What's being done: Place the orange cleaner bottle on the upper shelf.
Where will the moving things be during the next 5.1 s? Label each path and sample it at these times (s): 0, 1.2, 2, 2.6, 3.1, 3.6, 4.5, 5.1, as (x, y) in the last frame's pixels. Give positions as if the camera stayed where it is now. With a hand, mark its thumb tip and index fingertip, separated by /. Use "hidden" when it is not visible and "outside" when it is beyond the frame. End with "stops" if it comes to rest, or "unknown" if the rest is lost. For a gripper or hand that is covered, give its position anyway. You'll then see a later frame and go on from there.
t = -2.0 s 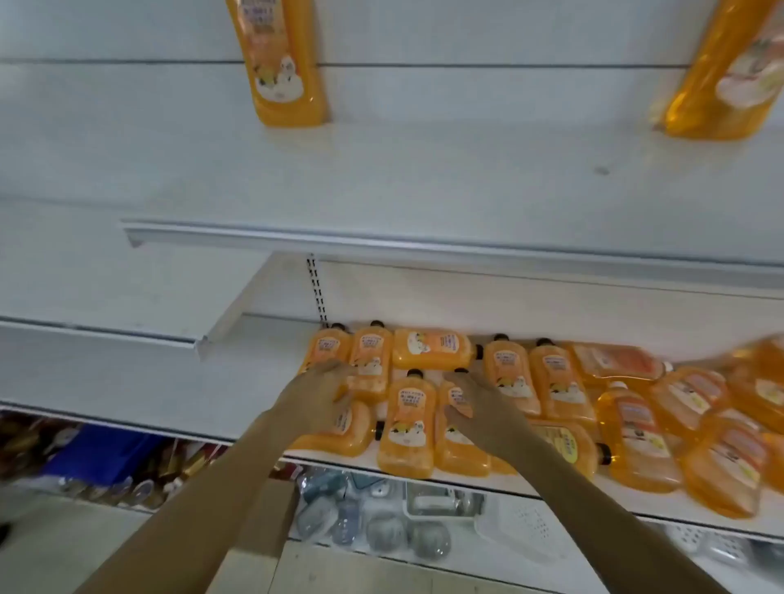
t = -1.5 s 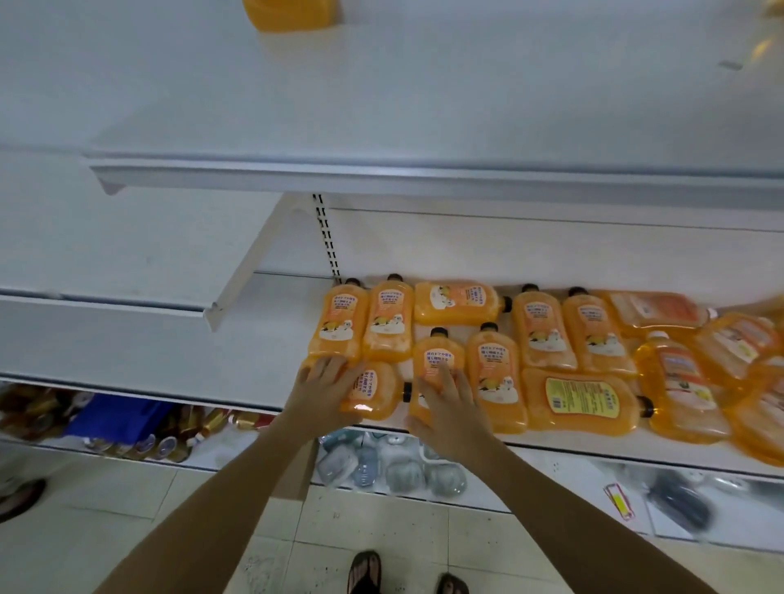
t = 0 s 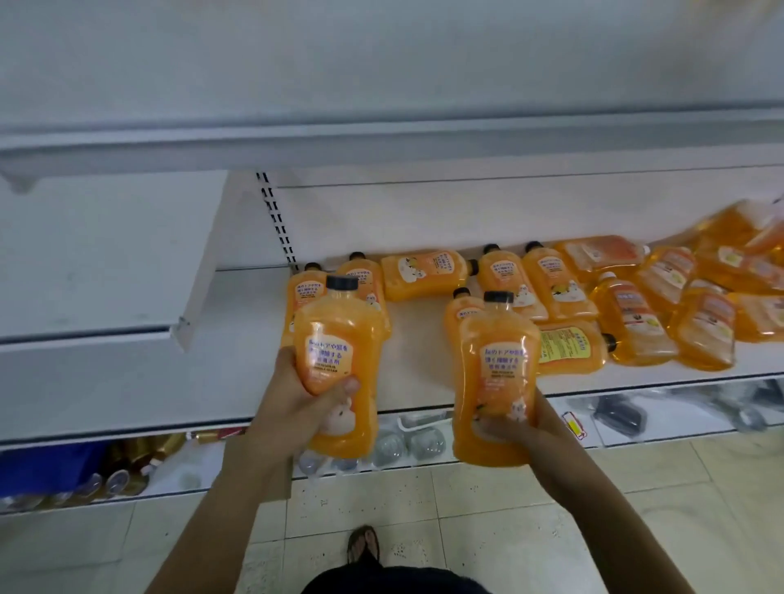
orange cleaner bottle with black cap: (336, 367) hidden outside outside outside stops
orange cleaner bottle with black cap: (495, 382) hidden outside outside outside stops
orange cleaner bottle with black cap: (305, 296) (305, 296) (305, 296) (305, 296) (305, 296) (305, 296) (305, 296) (321, 317)
orange cleaner bottle with black cap: (459, 318) (459, 318) (459, 318) (459, 318) (459, 318) (459, 318) (459, 318) (473, 344)

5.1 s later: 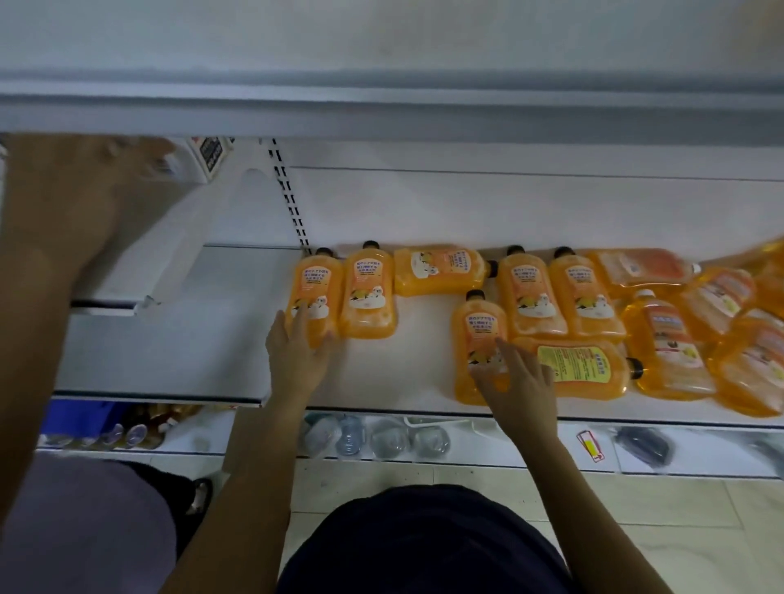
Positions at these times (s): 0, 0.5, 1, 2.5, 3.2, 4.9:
orange cleaner bottle with black cap: (314, 298) (316, 313) (311, 339) outside hidden outside
orange cleaner bottle with black cap: (480, 349) (474, 347) (464, 363) hidden hidden outside
left hand: (331, 328)/(299, 300) (349, 356)/(304, 328) (324, 341)/(286, 349) outside/(211, 519) unknown
right hand: (475, 370)/(498, 338) (457, 391)/(478, 361) (466, 383)/(514, 373) outside unknown

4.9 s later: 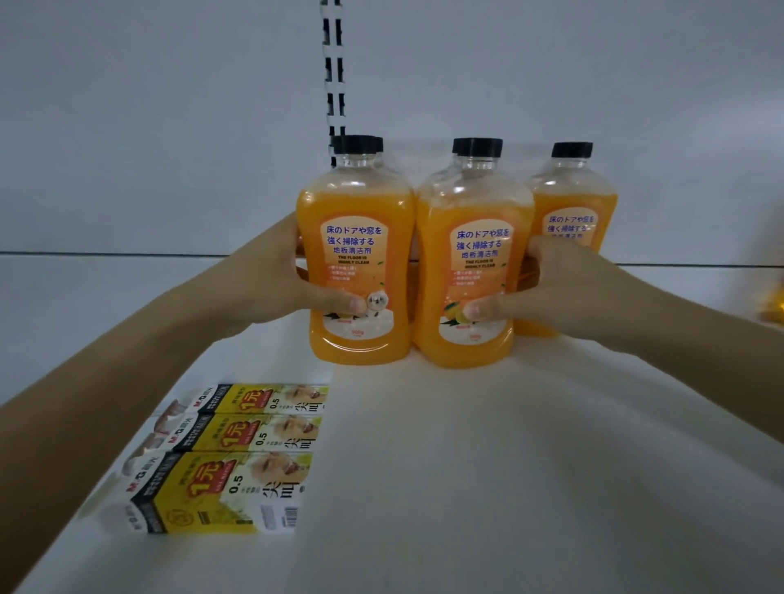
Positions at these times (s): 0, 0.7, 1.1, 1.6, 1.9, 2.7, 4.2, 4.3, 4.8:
orange cleaner bottle with black cap: (356, 257) (346, 269) stops
left hand: (369, 304)/(366, 227) (335, 246)/(276, 138) (457, 318)/(425, 241) outside outside outside outside outside outside
right hand: (457, 314)/(467, 274) (505, 311)/(509, 242) outside/(735, 292) outside outside outside outside outside outside

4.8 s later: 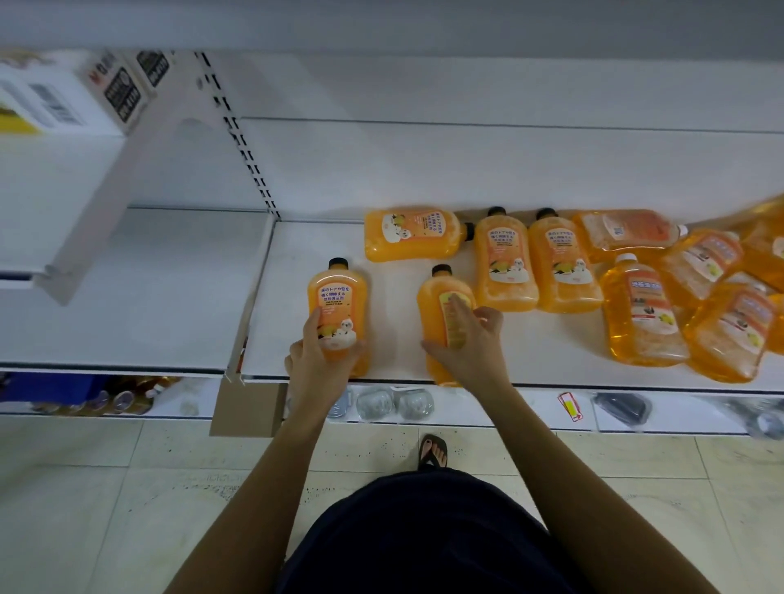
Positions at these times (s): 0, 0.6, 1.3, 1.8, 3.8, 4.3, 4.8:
orange cleaner bottle with black cap: (338, 318) (338, 319) (299, 334) (266, 379) hidden hidden hidden
orange cleaner bottle with black cap: (448, 325) (449, 315) (476, 350) (486, 438) outside outside hidden
left hand: (360, 340)/(313, 307) (338, 308)/(322, 318) (301, 347)/(276, 334) (264, 414)/(236, 389) unknown
right hand: (423, 337)/(456, 292) (461, 315)/(487, 314) (480, 368)/(485, 365) (485, 495)/(488, 453) unknown

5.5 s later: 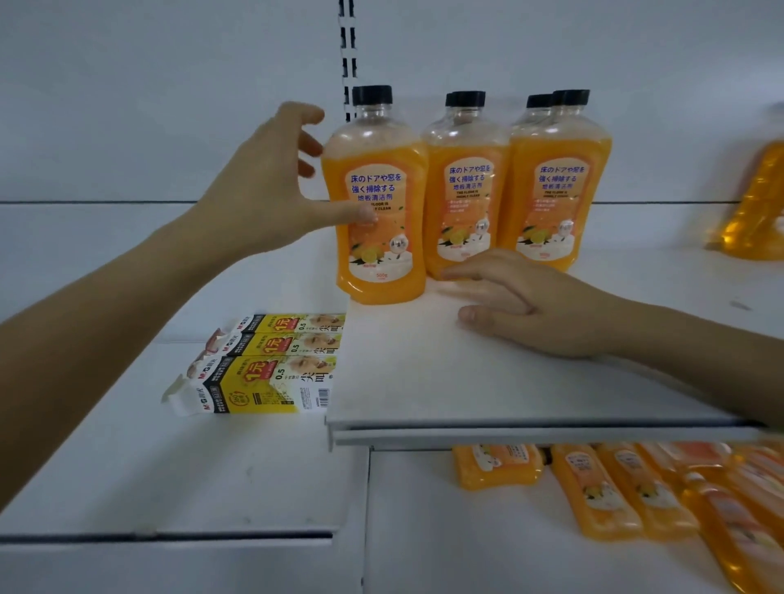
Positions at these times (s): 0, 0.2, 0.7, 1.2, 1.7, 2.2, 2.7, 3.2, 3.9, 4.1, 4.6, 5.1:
orange cleaner bottle with black cap: (376, 202) (371, 220) stops
orange cleaner bottle with black cap: (499, 464) (499, 464) (499, 464) (499, 464) (499, 464) (512, 463) (527, 503) (529, 571) (499, 581) (498, 587) outside hidden
orange cleaner bottle with black cap: (594, 490) (594, 490) (594, 490) (594, 490) (594, 490) (602, 490) (626, 529) (634, 565) outside outside outside outside
left hand: (378, 209)/(327, 112) (387, 177)/(352, 83) (710, 436)/(668, 368) outside outside (502, 488)/(486, 445) (536, 537)/(501, 487) (538, 574)/(494, 559) (493, 570)/(476, 586) (497, 592)/outside outside unknown
right hand: (462, 313)/(426, 269) (496, 314)/(456, 267) outside outside outside (612, 540)/(604, 494) outside/(622, 547) (636, 578)/(649, 576) outside outside outside unknown

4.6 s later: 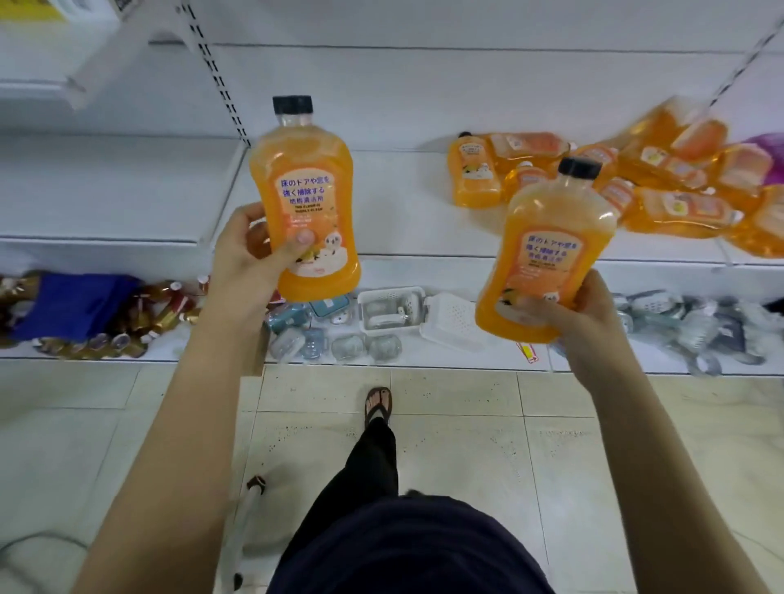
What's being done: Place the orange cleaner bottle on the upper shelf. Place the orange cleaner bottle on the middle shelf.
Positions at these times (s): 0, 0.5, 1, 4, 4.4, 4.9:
orange cleaner bottle with black cap: (306, 206) outside hidden outside hidden hidden
orange cleaner bottle with black cap: (548, 255) (692, 58) hidden outside hidden hidden
left hand: (308, 231)/(285, 206) (206, 34)/outside unknown
right hand: (507, 310)/(534, 262) (614, 217)/(603, 77) outside outside (549, 257)/(559, 226) (552, 365)/(556, 351)

